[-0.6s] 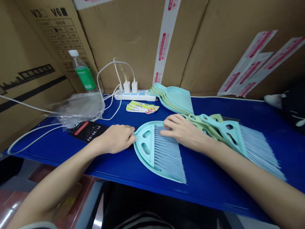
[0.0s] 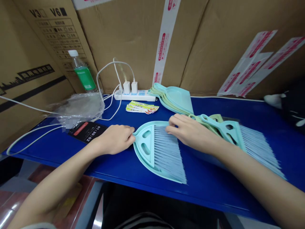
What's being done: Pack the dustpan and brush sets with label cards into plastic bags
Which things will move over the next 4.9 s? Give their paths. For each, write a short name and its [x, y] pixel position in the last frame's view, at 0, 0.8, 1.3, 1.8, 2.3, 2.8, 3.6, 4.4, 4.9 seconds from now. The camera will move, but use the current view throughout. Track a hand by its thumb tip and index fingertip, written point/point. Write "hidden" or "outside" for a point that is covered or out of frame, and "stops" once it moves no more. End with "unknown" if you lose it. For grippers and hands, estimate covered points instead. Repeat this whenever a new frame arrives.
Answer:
yellow-green label card: hidden hidden hidden [140, 108] [142, 108] [151, 122] [170, 152] stops
pile of blue and green brushes: [232, 137] [232, 137] [232, 137] [232, 137] [232, 137] [232, 137] [232, 137] [235, 135] [242, 137]
right hand: [171, 126]/[170, 134] [165, 130]/[157, 129] [167, 130]/[163, 132] [156, 109]/[155, 113] [156, 110]/[157, 113] unknown

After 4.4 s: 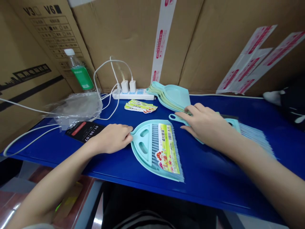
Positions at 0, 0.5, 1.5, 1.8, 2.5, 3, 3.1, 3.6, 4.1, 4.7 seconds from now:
light blue dustpan and brush set: [156, 148] [157, 148] [164, 149] [164, 150] [162, 152] [164, 150] [165, 148] [171, 134] [179, 132] [179, 144]
yellow-green label card: [167, 149] [167, 149] [178, 151] [177, 153] [176, 156] [179, 153] [180, 150] [188, 139] [196, 137] [196, 147]
clear plastic bag: hidden hidden hidden hidden hidden [75, 107] [76, 108] [101, 113] [116, 127] [122, 127]
pile of blue and green brushes: [232, 133] [240, 135] [258, 141] stops
left hand: [129, 134]/[125, 141] [130, 134]/[125, 140] [139, 133]/[135, 141] [139, 133]/[133, 141] [138, 134]/[133, 141] [101, 105]/[98, 108] [99, 113]/[97, 115] [123, 124]/[126, 124] [144, 153]/[142, 157] [140, 145]/[137, 153]
right hand: [181, 122]/[177, 116] [187, 119]/[178, 121] [173, 119]/[166, 126] [171, 120]/[170, 127] [168, 122]/[161, 127] [168, 120]/[162, 126] [170, 119]/[164, 125] [180, 108]/[174, 113] [183, 107]/[180, 113] [180, 115]/[178, 121]

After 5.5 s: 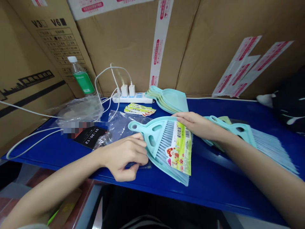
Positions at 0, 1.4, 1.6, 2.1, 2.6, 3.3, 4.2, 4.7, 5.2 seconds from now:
light blue dustpan and brush set: [166, 145] [162, 144] [160, 144] [156, 145] [155, 146] [154, 142] [154, 136] stops
yellow-green label card: [181, 148] [177, 148] [175, 149] [170, 151] [166, 150] [164, 144] [164, 136] stops
clear plastic bag: [128, 132] [133, 139] [133, 139] [135, 141] [136, 141] [137, 140] [143, 138] [144, 138] [146, 139]
left hand: [134, 168]/[132, 166] [122, 124]/[127, 125] [126, 123]/[127, 127] [123, 125]/[122, 131] [120, 125]/[120, 132] [120, 123]/[118, 129] stops
right hand: [173, 118]/[169, 125] [172, 119]/[171, 122] [170, 120]/[171, 123] [167, 121]/[166, 123] [164, 127]/[162, 120] [165, 125]/[162, 117] [166, 129]/[160, 113] [166, 126]/[165, 112] [164, 126]/[164, 118]

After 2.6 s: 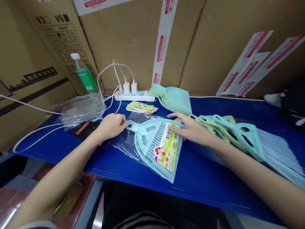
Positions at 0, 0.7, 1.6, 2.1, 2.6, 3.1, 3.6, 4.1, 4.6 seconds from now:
light blue dustpan and brush set: [157, 144] [156, 140] [156, 134] [154, 133] [155, 134] [156, 133] [154, 134] [157, 137] [150, 135]
yellow-green label card: [168, 148] [166, 142] [165, 134] [163, 133] [164, 134] [164, 134] [163, 136] [166, 139] [158, 136]
clear plastic bag: [137, 138] [139, 138] [145, 136] [146, 136] [148, 137] [150, 137] [152, 138] [156, 141] [153, 141]
left hand: [122, 123]/[122, 129] [122, 120]/[120, 126] [121, 121]/[118, 127] [120, 120]/[118, 126] [121, 120]/[119, 127] [121, 119]/[119, 126] [120, 119]/[118, 126] [123, 120]/[120, 127] [116, 117]/[115, 123]
right hand: [166, 125]/[164, 118] [167, 123]/[164, 115] [169, 127]/[162, 111] [168, 124]/[167, 110] [166, 124]/[166, 116] [167, 120]/[169, 116] [164, 122]/[172, 117] [165, 120]/[173, 120] [169, 125]/[168, 119]

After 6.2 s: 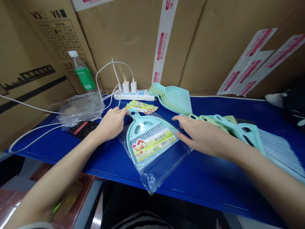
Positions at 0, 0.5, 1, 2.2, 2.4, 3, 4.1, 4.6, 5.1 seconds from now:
light blue dustpan and brush set: [148, 138] [148, 139] [148, 138] [151, 137] [151, 136] [155, 137] stops
clear plastic bag: [152, 149] [151, 150] [151, 149] [155, 147] [155, 147] [157, 146] [158, 147] [158, 146] [158, 144]
left hand: [120, 118]/[127, 116] [120, 119]/[129, 117] [141, 131]/[134, 123] [140, 137]/[142, 124] [141, 132]/[144, 125] [142, 164]/[148, 149] [136, 168]/[134, 160] [134, 166]/[137, 166] [131, 155]/[127, 159]
right hand: [174, 131]/[170, 124] [168, 127]/[167, 125] [166, 129]/[165, 120] [171, 141]/[175, 144] [172, 141]/[181, 144] [175, 152]/[185, 151] [179, 159]/[185, 156] [178, 160]/[184, 156] [174, 154]/[183, 156]

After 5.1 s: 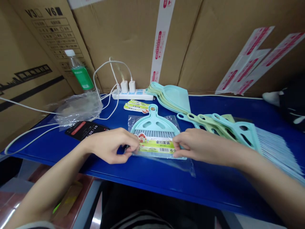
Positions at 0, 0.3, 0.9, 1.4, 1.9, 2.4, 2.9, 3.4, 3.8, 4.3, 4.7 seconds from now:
clear plastic bag: [157, 144] [157, 144] [156, 138] stops
left hand: [129, 155]/[125, 159] [138, 163]/[136, 163] [138, 149]/[135, 153] [138, 147]/[140, 148] [137, 143]/[143, 142] [137, 144]/[143, 141] [131, 138]/[141, 136] [133, 138]/[150, 142] [135, 139]/[153, 141] [135, 140]/[150, 141] [127, 132]/[142, 140]
right hand: [173, 153]/[182, 156] [173, 155]/[181, 155] [176, 151]/[178, 160] [180, 151]/[181, 159] [175, 147]/[168, 143] [173, 144]/[169, 141] [171, 141]/[166, 142] [173, 139]/[166, 140] [180, 142]/[155, 140] [181, 140]/[162, 145] unknown

